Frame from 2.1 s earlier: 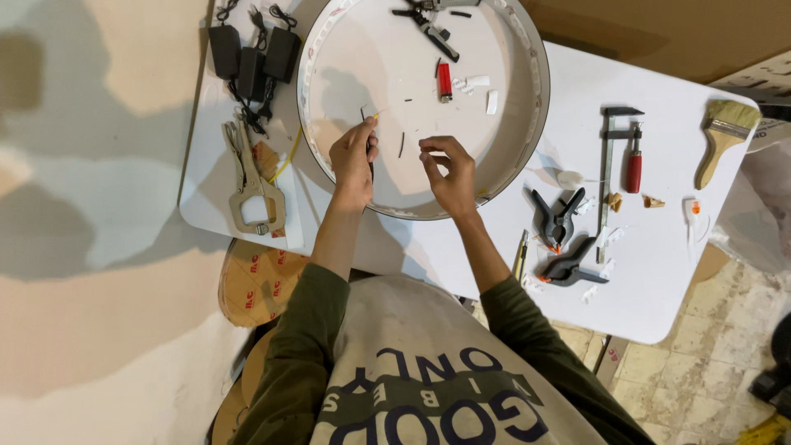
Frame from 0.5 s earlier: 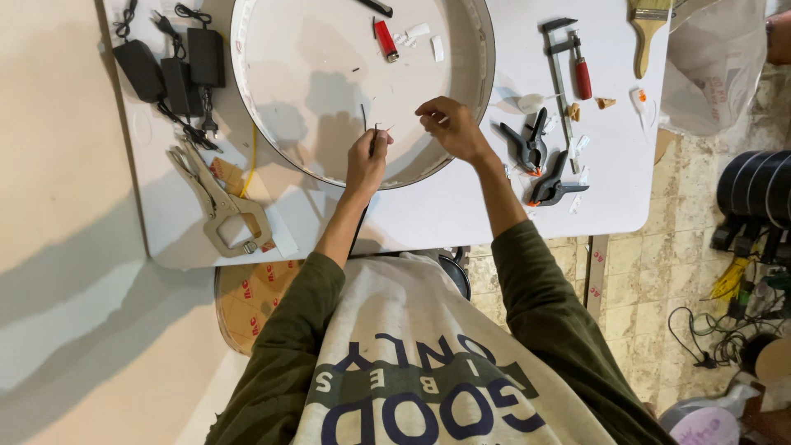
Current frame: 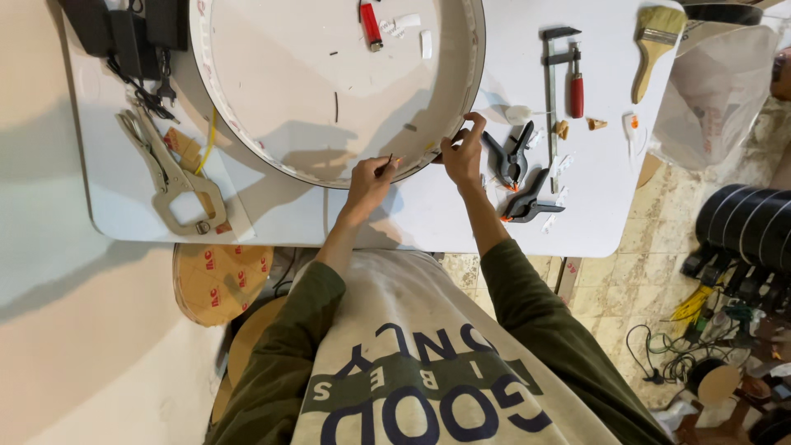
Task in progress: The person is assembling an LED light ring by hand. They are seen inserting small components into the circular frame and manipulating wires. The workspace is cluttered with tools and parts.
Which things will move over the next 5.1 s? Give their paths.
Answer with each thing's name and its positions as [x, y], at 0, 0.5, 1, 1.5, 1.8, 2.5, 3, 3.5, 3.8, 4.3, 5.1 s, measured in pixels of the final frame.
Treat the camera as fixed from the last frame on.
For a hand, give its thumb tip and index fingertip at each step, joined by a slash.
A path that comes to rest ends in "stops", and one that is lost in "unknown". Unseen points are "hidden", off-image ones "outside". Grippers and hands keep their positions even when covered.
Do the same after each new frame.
black power cable with stripped wire ends: [381, 171] [367, 168] [366, 198] [370, 169] [369, 166] [373, 169] stops
left hand: [397, 165]/[401, 168] [387, 161]/[391, 156] [385, 168]/[385, 162] [387, 161]/[385, 164] [382, 164]/[380, 162] [387, 168]/[381, 166] stops
right hand: [445, 141]/[464, 113] [397, 159]/[387, 145] [392, 163]/[388, 159] [387, 164]/[384, 158] [401, 150]/[395, 145] [404, 164]/[399, 161] [403, 163]/[400, 164] stops

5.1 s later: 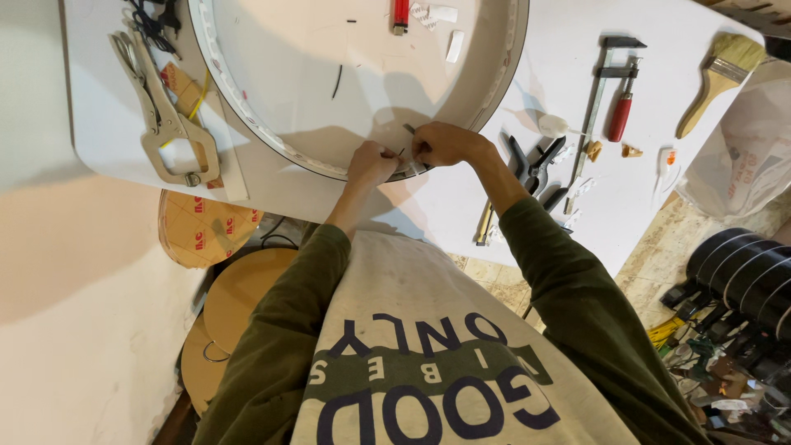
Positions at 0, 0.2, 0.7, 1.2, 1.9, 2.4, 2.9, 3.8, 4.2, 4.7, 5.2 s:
black power cable with stripped wire ends: [389, 155] [390, 153] [391, 156] [391, 155] [392, 155] [393, 157] [393, 156] [390, 154] [385, 152] [373, 154] [390, 158]
right hand: [418, 159]/[416, 160] [418, 161]/[415, 162] [415, 163]/[414, 161] [414, 164]/[411, 162] [411, 158]/[411, 157] [416, 149]/[414, 145] [419, 156]/[413, 150] [403, 159]/[411, 157] [410, 149]/[407, 145] [408, 134]/[406, 136] [418, 158]/[414, 155]

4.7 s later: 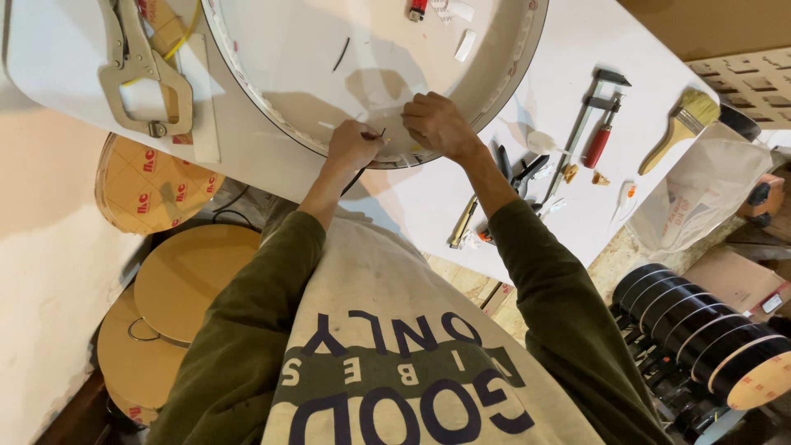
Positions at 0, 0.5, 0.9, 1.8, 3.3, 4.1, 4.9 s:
black power cable with stripped wire ends: [368, 138] [385, 147] stops
left hand: [384, 144]/[380, 140] [392, 155]/[386, 155] [390, 154]/[388, 154] stops
right hand: [409, 124]/[407, 127] [415, 151]/[412, 147] [413, 149]/[410, 146] [405, 154]/[401, 152] [406, 155]/[400, 154] [405, 147]/[403, 145] [417, 154]/[403, 142]

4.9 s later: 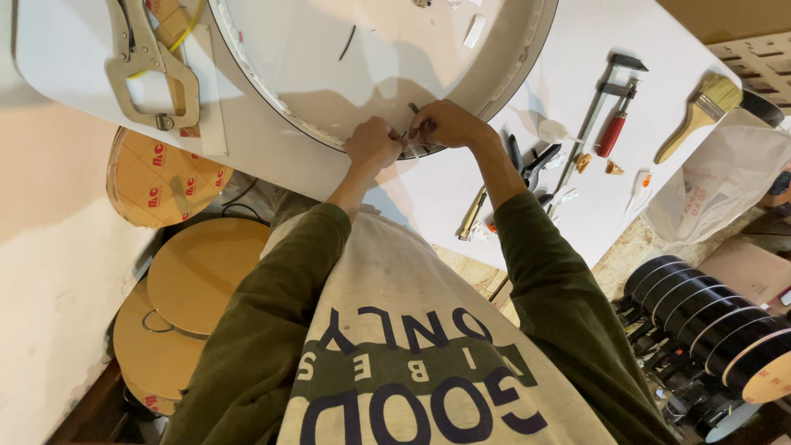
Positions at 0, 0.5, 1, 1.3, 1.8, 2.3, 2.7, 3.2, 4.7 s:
left hand: [402, 143]/[401, 145] [399, 142]/[399, 143] [402, 143]/[397, 140] [399, 141]/[391, 141] [400, 144]/[386, 140] [410, 146]/[386, 139] [416, 144]/[393, 150] [406, 148]/[400, 148] [408, 136]/[395, 160]

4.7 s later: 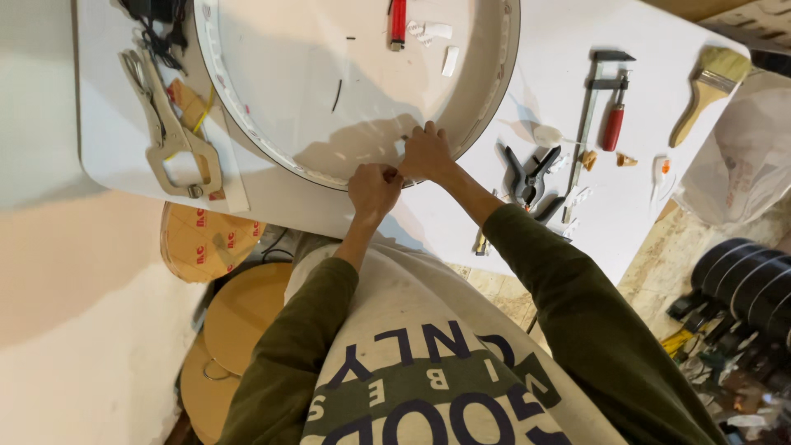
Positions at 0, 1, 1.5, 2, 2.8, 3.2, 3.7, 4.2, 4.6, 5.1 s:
left hand: [402, 170]/[392, 194] [405, 182]/[401, 180] stops
right hand: [407, 167]/[414, 160] [422, 151]/[431, 154] [424, 174]/[416, 166] [423, 174]/[416, 172] [418, 176]/[420, 177] [417, 174]/[418, 176] [404, 171]/[422, 171] [412, 174]/[430, 161] [438, 170]/[434, 168] [425, 175]/[419, 171]

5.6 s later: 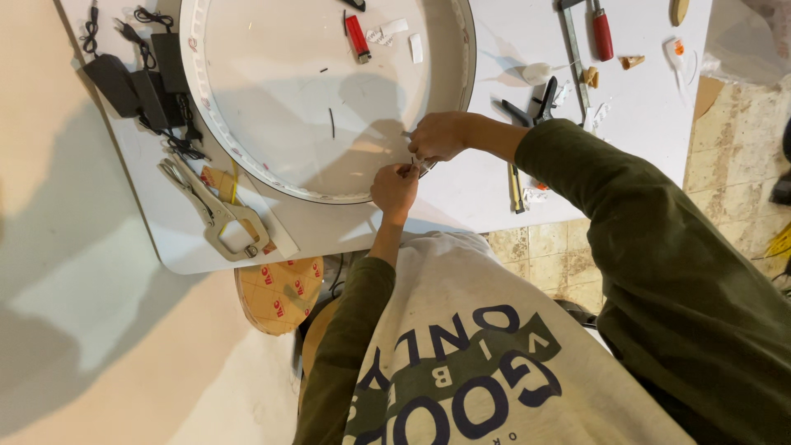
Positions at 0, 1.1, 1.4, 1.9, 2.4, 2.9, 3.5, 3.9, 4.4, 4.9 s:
left hand: [416, 170]/[415, 171] [418, 169]/[411, 176] [422, 170]/[413, 177] [414, 172]/[416, 179] [411, 178]/[414, 192] [416, 175]/[411, 174] stops
right hand: [430, 160]/[427, 160] [419, 166]/[417, 153] [415, 158]/[420, 142] [418, 175]/[404, 140] [428, 123]/[432, 121] [439, 115]/[438, 113] [431, 157]/[423, 155] [423, 162]/[419, 166] [426, 159]/[423, 163] [426, 166]/[419, 164]

